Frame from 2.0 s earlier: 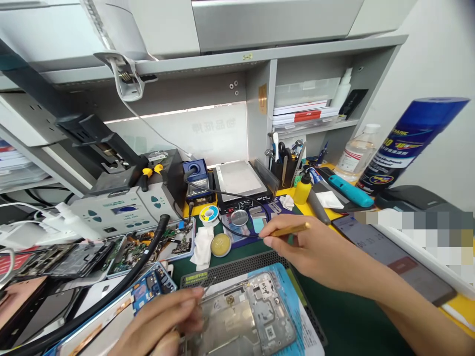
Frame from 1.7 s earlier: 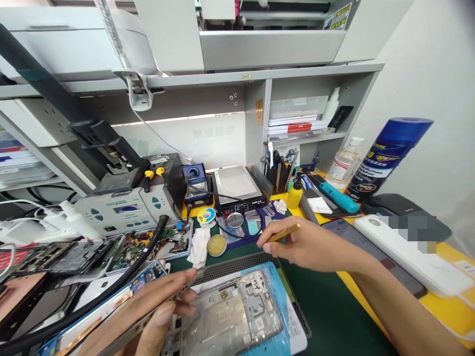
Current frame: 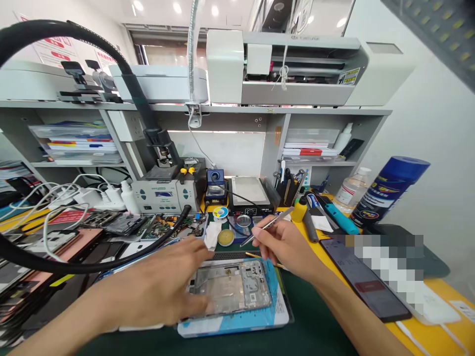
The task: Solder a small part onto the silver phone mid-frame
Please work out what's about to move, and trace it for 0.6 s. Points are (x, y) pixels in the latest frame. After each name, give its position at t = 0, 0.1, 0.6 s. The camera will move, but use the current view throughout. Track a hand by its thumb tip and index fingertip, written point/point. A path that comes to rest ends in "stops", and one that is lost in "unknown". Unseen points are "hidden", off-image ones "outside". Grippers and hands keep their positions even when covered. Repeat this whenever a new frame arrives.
perforated steel tweezers: (269, 225) (267, 225) (278, 214)
left hand: (213, 292)/(222, 260) (200, 309)/(212, 274) (206, 280)/(207, 281)
right hand: (248, 229)/(255, 240) (247, 227)/(255, 243) (262, 210)/(268, 228)

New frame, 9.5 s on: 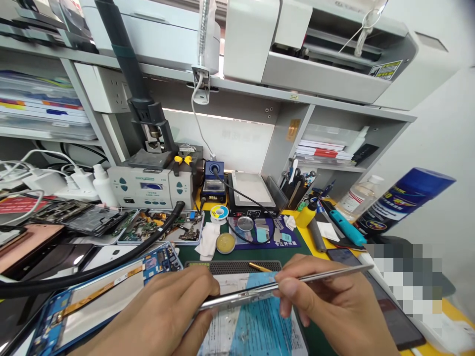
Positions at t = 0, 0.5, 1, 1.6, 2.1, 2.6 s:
perforated steel tweezers: (323, 275) (320, 275) (321, 279) (321, 279) (322, 276) (313, 289)
left hand: (203, 306)/(214, 308) (202, 308)/(212, 307) (204, 305)/(211, 306) (213, 305)/(216, 299) (200, 309)/(214, 317) (202, 314)/(222, 327)
right hand: (278, 278)/(275, 289) (276, 278)/(276, 293) (275, 279)/(277, 299) (277, 282)/(277, 303) (282, 276)/(283, 298) (288, 286)/(292, 313)

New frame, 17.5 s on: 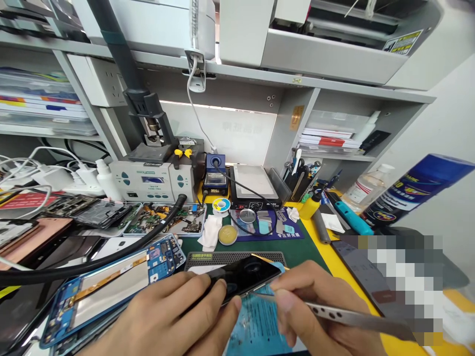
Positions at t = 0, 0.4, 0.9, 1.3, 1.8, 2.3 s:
perforated steel tweezers: (330, 313) (314, 277) (324, 292) (328, 305) (323, 303) (323, 300)
silver phone mid-frame: (230, 281) (227, 285) (227, 290) stops
left hand: (214, 320)/(238, 305) (220, 309)/(233, 303) (216, 318)/(232, 305) (218, 318)/(234, 308) stops
right hand: (281, 287)/(274, 304) (280, 271)/(277, 277) (280, 291)/(279, 294) (279, 306)/(281, 303) (274, 302)/(272, 302) (273, 298)/(273, 302)

